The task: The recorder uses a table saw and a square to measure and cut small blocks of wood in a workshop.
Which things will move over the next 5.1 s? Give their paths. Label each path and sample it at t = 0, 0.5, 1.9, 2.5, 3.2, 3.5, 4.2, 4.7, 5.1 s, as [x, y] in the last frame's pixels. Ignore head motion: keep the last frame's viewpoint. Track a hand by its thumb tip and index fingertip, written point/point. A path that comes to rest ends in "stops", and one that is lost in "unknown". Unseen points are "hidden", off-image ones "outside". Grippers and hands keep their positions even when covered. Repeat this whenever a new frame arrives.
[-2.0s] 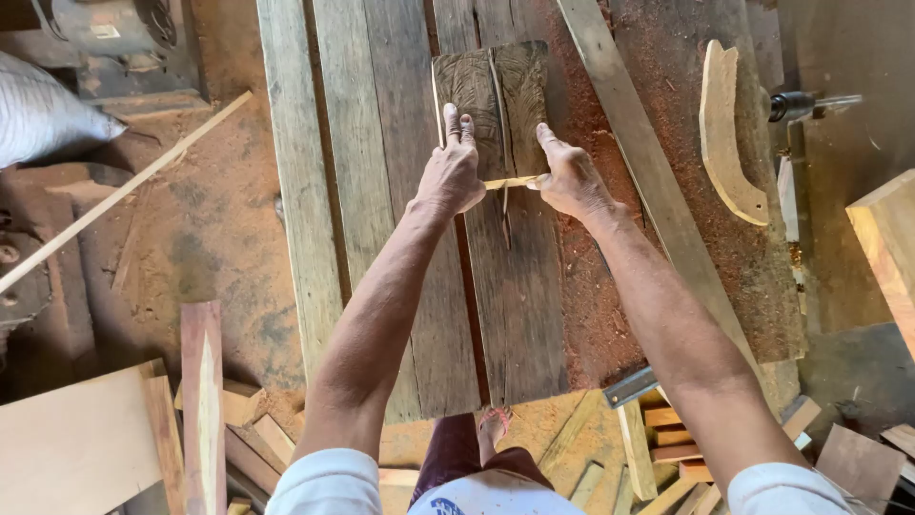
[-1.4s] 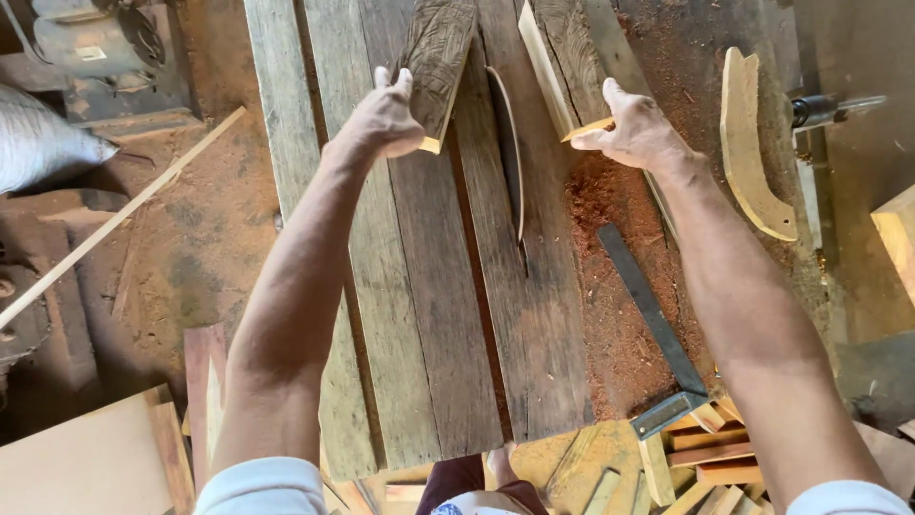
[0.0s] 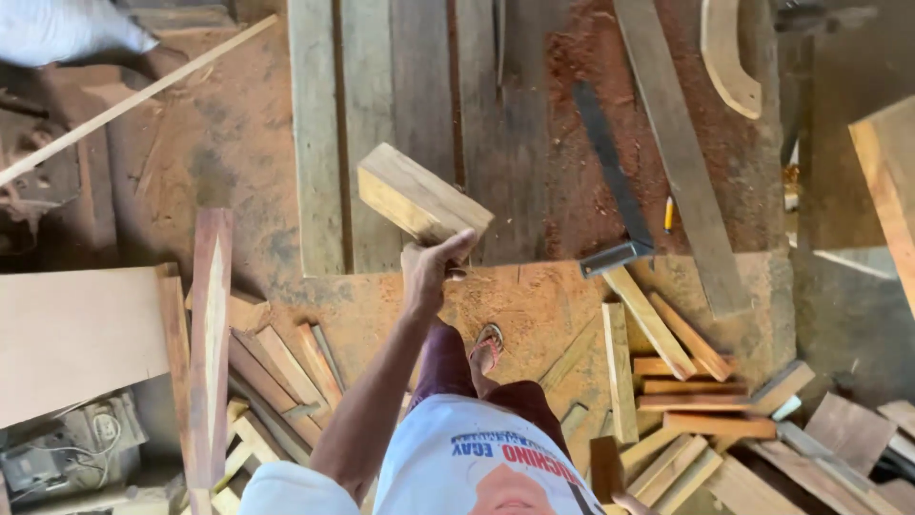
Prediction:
weathered wood block: [423, 200] [424, 190] [438, 204] [445, 222] [442, 225] [443, 224] [432, 234] stops
weathered wood block: [579, 388] [520, 486] [455, 493] [485, 503] [499, 494] hidden hidden hidden hidden
metal try square: [616, 193] [616, 193] [616, 193] [616, 193] [616, 193] [616, 193] [616, 193] [607, 209] [555, 296]
left hand: [464, 233]/[460, 237] [421, 234]/[402, 246] [405, 214]/[422, 181] [410, 237]/[419, 193] [399, 247]/[409, 200] [413, 254]/[425, 169] [445, 270]/[418, 194] [560, 324]/[576, 287] [501, 323]/[509, 302]

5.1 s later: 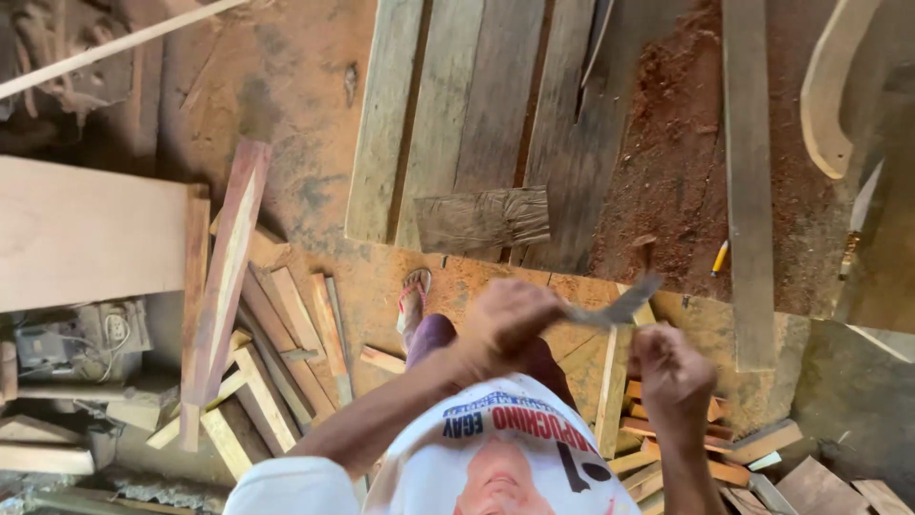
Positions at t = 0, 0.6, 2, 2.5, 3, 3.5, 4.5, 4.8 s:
weathered wood block: [482, 219] [506, 220] [490, 211] [490, 221] [472, 214] [458, 197] stops
metal try square: [615, 308] [529, 251] [640, 281] [406, 272] [408, 191] [437, 202] [441, 202] [430, 201]
short yellow pencil: [721, 257] [721, 257] [721, 257] [721, 257] [721, 257] [721, 257] [706, 258] [580, 270]
left hand: [549, 319]/[565, 301] [514, 207]/[519, 167] [494, 225]/[455, 222] [481, 324]/[484, 281] [389, 176]/[388, 187] [403, 194]/[406, 200] [395, 189]/[395, 200] [394, 189]/[402, 198]
right hand: [646, 332]/[632, 339] [544, 328]/[528, 332] [614, 355]/[601, 360] [505, 328]/[519, 302] [500, 274]/[514, 282] [567, 252]/[566, 251] [695, 269]/[698, 264] [577, 277]/[575, 273]

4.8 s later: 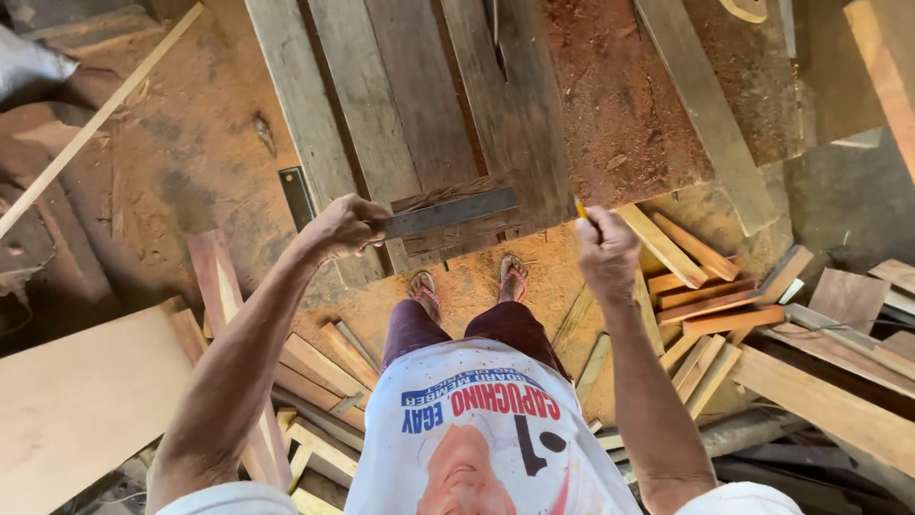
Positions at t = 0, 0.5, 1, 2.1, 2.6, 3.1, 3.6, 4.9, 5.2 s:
metal try square: [407, 222] [429, 220] [427, 222] [415, 215] [440, 264] [483, 202] [485, 215] [491, 220] [508, 191]
short yellow pencil: [582, 212] [543, 212] [544, 207] [527, 193] [507, 258] [495, 276] [500, 274] [535, 243] [538, 266]
left hand: [380, 231]/[391, 235] [399, 230]/[394, 239] [394, 234]/[392, 241] [377, 224]/[385, 233] [412, 269]/[408, 279] [473, 207]/[446, 112] [464, 239]/[459, 152] [465, 235]/[457, 157] [469, 239]/[443, 147]
right hand: [587, 220]/[583, 217] [546, 223]/[543, 216] [546, 215]/[544, 210] [540, 199]/[535, 205] [510, 282]/[520, 284] [499, 279]/[496, 285] [505, 276]/[502, 283] [540, 251]/[540, 261] [548, 265]/[541, 269]

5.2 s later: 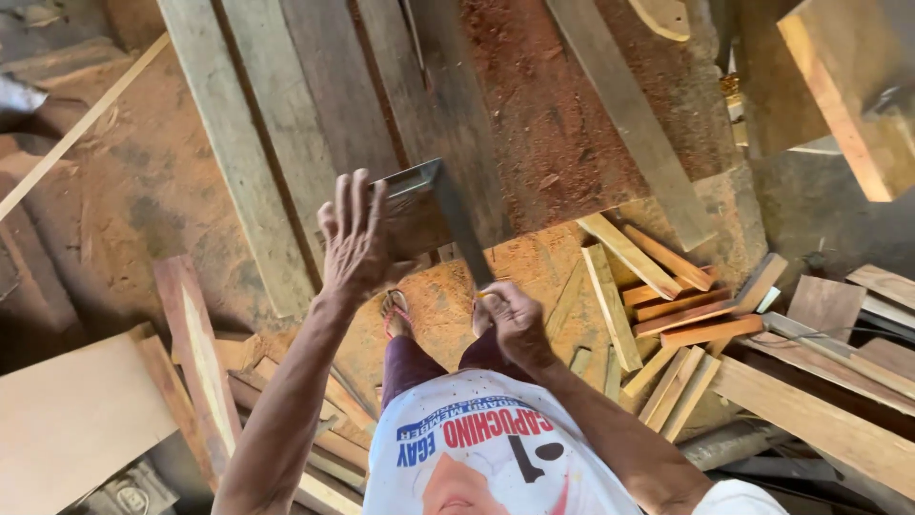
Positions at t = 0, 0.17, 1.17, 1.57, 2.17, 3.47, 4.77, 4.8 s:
weathered wood block: [405, 222] [405, 222] [450, 169] [404, 109] [380, 60] [377, 43] [373, 34] [373, 34]
metal try square: [455, 217] [560, 154] [604, 129] stops
short yellow pencil: [485, 293] [513, 264] [680, 96] stops
left hand: [414, 270]/[376, 181] [410, 268]/[361, 184] [441, 218]/[411, 129] [379, 133]/[359, 74] [370, 101]/[350, 27] [366, 90]/[345, 13] [364, 84]/[342, 7] [364, 83]/[341, 6]
right hand: [492, 293]/[487, 296] [582, 233]/[575, 249] [492, 209]/[488, 202] [389, 138]/[379, 100] [377, 93]/[371, 55] [375, 81]/[366, 43] [371, 73]/[363, 35] [371, 73]/[363, 35]

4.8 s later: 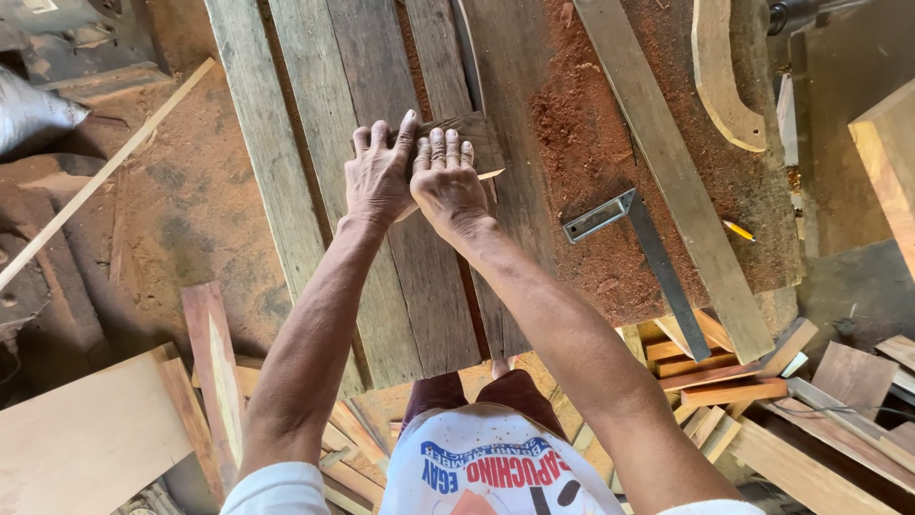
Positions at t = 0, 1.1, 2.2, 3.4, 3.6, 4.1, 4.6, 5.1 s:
weathered wood block: [443, 154] [433, 142] [418, 316] [422, 317] stops
curved wooden push stick: [715, 72] [715, 72] [715, 72] [715, 72] [748, 79] [649, 205] [649, 204] [604, 150]
small wood offcut: hidden hidden [533, 172] [533, 172] [533, 172] [533, 172] [533, 172] [539, 146]
left hand: [423, 182]/[411, 112] [421, 166]/[410, 100] [412, 365]/[368, 305] [426, 367]/[373, 316] [430, 369]/[376, 318] [431, 363]/[376, 314] stops
right hand: [431, 172]/[428, 136] [430, 161]/[427, 124] [532, 343]/[526, 329] [733, 151]/[773, 107] [744, 157]/[767, 129] [678, 254]/[657, 248] [668, 253]/[652, 249] [630, 197]/[623, 195]

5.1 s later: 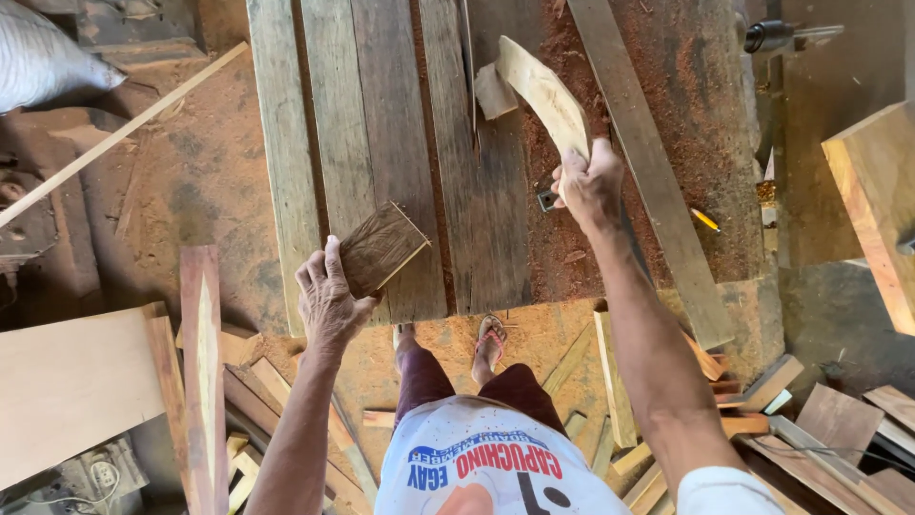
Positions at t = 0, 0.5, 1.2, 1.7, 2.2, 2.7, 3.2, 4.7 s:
weathered wood block: [380, 249] [381, 243] [383, 246] [370, 256] [366, 278] [429, 274] [431, 275] [421, 245]
curved wooden push stick: [556, 107] [582, 250] [573, 288] [718, 326] [721, 204] [716, 196] stops
small wood offcut: [495, 92] [495, 118] [516, 267] [370, 434] [370, 434] hidden hidden hidden
left hand: [379, 298]/[330, 237] [375, 295]/[330, 235] [374, 297]/[332, 233] [380, 318]/[290, 274] [374, 319]/[301, 274] [459, 358]/[430, 310] [438, 361]/[389, 299] [392, 275]/[414, 253]
right hand: [576, 154]/[572, 154] [620, 313]/[621, 322] [610, 350]/[619, 359] [786, 410]/[797, 405] [669, 247]/[682, 239] [474, 324]/[463, 314] [492, 329]/[499, 292] [505, 307]/[505, 286]

